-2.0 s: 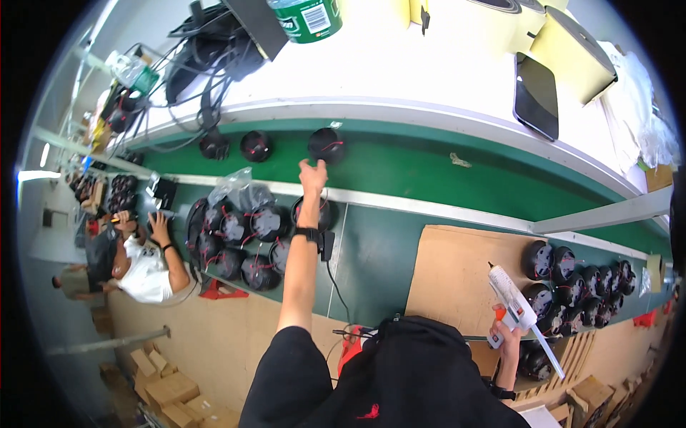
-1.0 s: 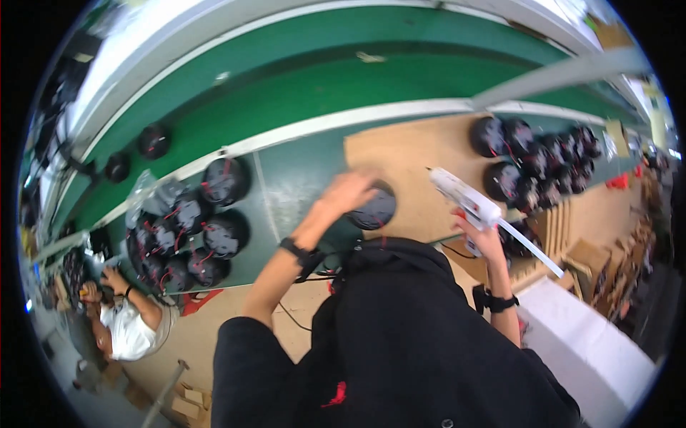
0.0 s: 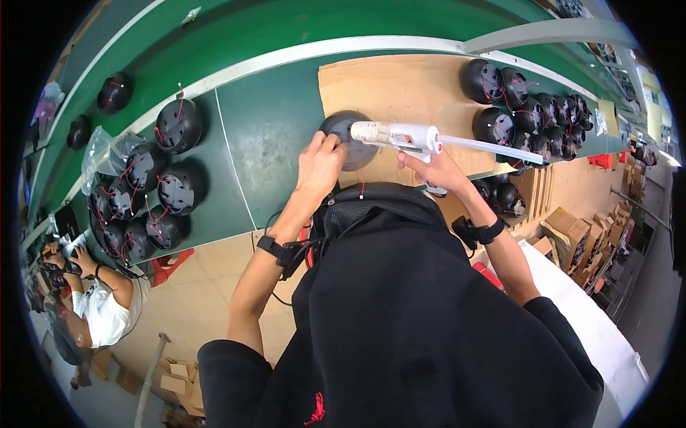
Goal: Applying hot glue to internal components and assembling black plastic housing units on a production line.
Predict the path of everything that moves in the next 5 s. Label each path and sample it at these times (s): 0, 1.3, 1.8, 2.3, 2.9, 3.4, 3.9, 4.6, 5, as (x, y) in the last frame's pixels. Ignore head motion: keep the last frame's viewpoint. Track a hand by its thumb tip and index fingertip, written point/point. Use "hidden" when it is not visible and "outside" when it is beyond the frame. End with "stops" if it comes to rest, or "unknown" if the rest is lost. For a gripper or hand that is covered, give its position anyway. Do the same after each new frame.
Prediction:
white hot glue gun: (402, 138) (402, 141) (401, 140) (403, 141) (403, 147) (397, 153) stops
left hand: (344, 151)/(344, 145) (338, 123)/(337, 118) (340, 120)/(339, 117) (339, 120)/(336, 119) (356, 180)/(350, 185) (358, 181)/(352, 187) (351, 180)/(348, 183) (338, 144)/(334, 152) (338, 143)/(335, 151)
right hand: (399, 158)/(396, 142) (399, 162)/(400, 149) (399, 161)/(399, 144) (401, 161)/(403, 146) (407, 169)/(402, 155) (403, 173)/(400, 160) stops

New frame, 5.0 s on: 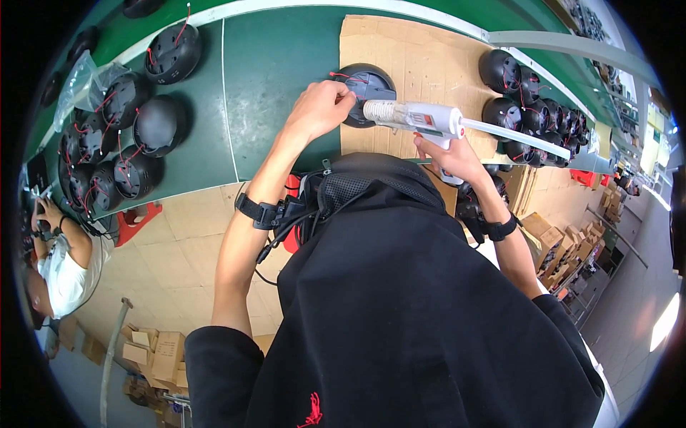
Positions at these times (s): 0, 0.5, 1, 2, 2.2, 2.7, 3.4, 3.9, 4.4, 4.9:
white hot glue gun: (419, 118) (423, 122) (442, 115) (468, 166) (435, 142) (389, 85) stops
round black plastic housing: (364, 95) (364, 96) (359, 95) (440, 58) (453, 52) (464, 64) stops
left hand: (352, 96)/(344, 105) (345, 103)/(337, 112) (350, 106)/(338, 70) (422, 83)/(455, 34) (437, 71)/(461, 25) (283, 111)/(285, 88) (404, 166)/(399, 160) (453, 206)/(449, 197) (469, 217)/(466, 216) (531, 188)/(531, 183)
right hand: (416, 141)/(415, 129) (421, 144)/(418, 129) (435, 135)/(432, 119) (449, 175)/(453, 170) (424, 165)/(434, 150) (384, 96)/(388, 78) (437, 288)/(435, 284) (416, 288)/(411, 286) (495, 275)/(493, 272) (536, 213)/(537, 207)

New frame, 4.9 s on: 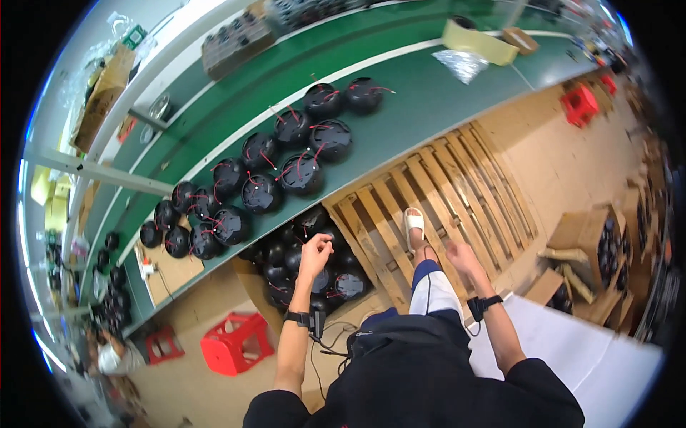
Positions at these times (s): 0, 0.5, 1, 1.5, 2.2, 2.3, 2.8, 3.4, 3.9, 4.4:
round black plastic housing: (259, 152) (259, 152) (259, 152) (259, 152) (259, 152) (259, 152) (259, 152) (259, 152) (259, 152) (314, 165)
round black plastic housing: (292, 128) (292, 128) (292, 128) (292, 128) (292, 128) (292, 128) (292, 128) (292, 128) (292, 128) (356, 130)
round black plastic housing: (301, 174) (301, 174) (301, 174) (301, 174) (301, 174) (301, 174) (328, 180) (324, 315) hidden hidden
round black plastic housing: (323, 102) (323, 102) (323, 102) (323, 102) (323, 102) (323, 102) (327, 105) (354, 243) hidden hidden
round black plastic housing: (330, 140) (338, 141) (349, 223) (292, 284) hidden hidden hidden hidden hidden hidden
round black plastic housing: (363, 95) (362, 99) (370, 124) (289, 253) hidden hidden hidden hidden hidden hidden
left hand: (331, 244)/(330, 238) (364, 147)/(322, 130) (368, 224)/(326, 223) (295, 273)/(275, 290) (328, 180)/(288, 178) (333, 177)/(287, 175) (354, 188)/(309, 185) (335, 300)/(320, 333) (282, 181)/(256, 176) (335, 164)/(295, 165)
right hand: (447, 252)/(447, 241) (372, 115)/(359, 79) (383, 137)/(359, 107) (307, 259)/(274, 243) (346, 103)/(329, 81) (339, 104)/(318, 73) (344, 118)/(320, 88) (376, 248)/(341, 233) (307, 146)/(286, 115) (376, 141)/(347, 112)

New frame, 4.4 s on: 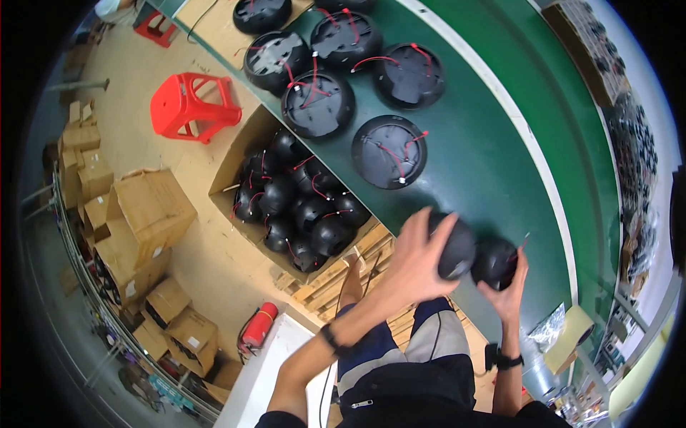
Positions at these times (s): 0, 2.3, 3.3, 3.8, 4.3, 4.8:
round black plastic housing: outside outside outside outside outside (334, 122)
round black plastic housing: (277, 62) (277, 62) (277, 62) (277, 62) (279, 58) (224, 188)
round black plastic housing: (345, 41) (345, 41) (346, 69) (299, 168) hidden hidden
round black plastic housing: (318, 105) (318, 105) (248, 238) (255, 218) (226, 218) hidden
round black plastic housing: (408, 76) (355, 266) hidden hidden hidden hidden
round black plastic housing: (389, 152) (287, 210) hidden hidden hidden hidden
left hand: (451, 270)/(448, 209) (298, 220)/(266, 202) (268, 235)/(232, 244) (279, 227)/(239, 218) (308, 72)/(246, 45) (242, 185)/(200, 195)
right hand: (479, 285)/(518, 248) (362, 301)/(366, 236) (341, 97)/(366, 41) (297, 191)/(304, 151) (327, 26)/outside (332, 157)/(366, 78)

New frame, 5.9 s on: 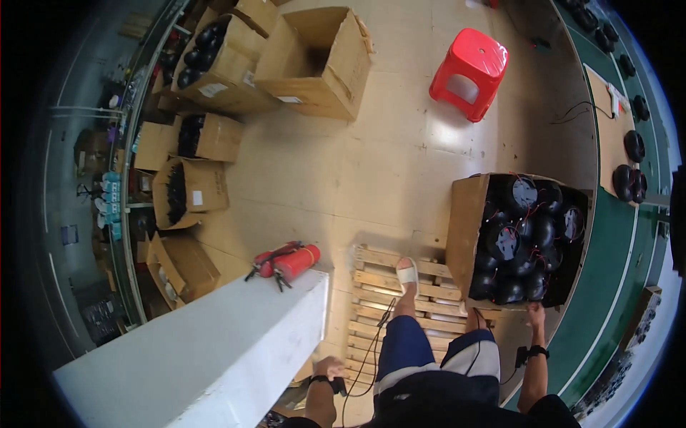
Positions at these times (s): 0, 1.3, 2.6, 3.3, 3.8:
cardboard box full of black housings: (521, 241) (476, 233) (291, 186) (259, 197) (259, 197)
empty open cardboard box: (316, 62) (316, 62) (316, 62) (300, 54) (391, 108)
left hand: (342, 365)/(340, 367) (456, 167)/(454, 165) (227, 131)/(229, 125) (263, 36)/(264, 37) (361, 62)/(366, 66)
right hand: (530, 304)/(533, 301) (436, 302)/(433, 304) (211, 235)/(212, 235) (181, 180)/(183, 188) (187, 143)/(187, 149)

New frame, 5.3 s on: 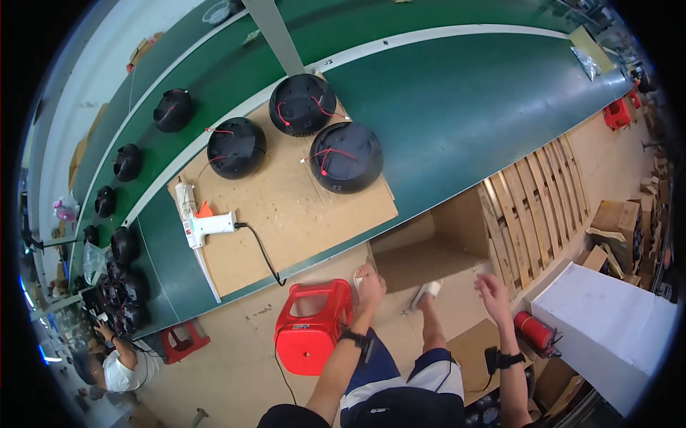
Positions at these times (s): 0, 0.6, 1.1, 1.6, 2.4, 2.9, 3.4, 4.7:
round black plastic housing: (236, 148) (236, 148) (236, 148) (236, 148) (236, 148) (258, 136) (526, 46) hidden
round black plastic housing: (302, 105) (302, 105) (300, 103) (503, 64) (582, 52) stops
round black plastic housing: (346, 157) (346, 157) (371, 168) (548, 86) (602, 76) stops
left hand: (382, 277)/(367, 260) (267, 212)/(257, 202) (322, 129)/(277, 78) (500, 85)/(486, 34) (287, 150)/(230, 139) (242, 138)/(201, 142) (519, 74)/(501, 32) (323, 397)/(321, 391)
right hand: (481, 285)/(478, 280) (361, 206)/(381, 135) (359, 208)/(375, 150) (532, 96)/(556, 77) (548, 113)/(555, 102) (545, 115)/(550, 106) (545, 114)/(551, 105) (230, 233)/(210, 211)

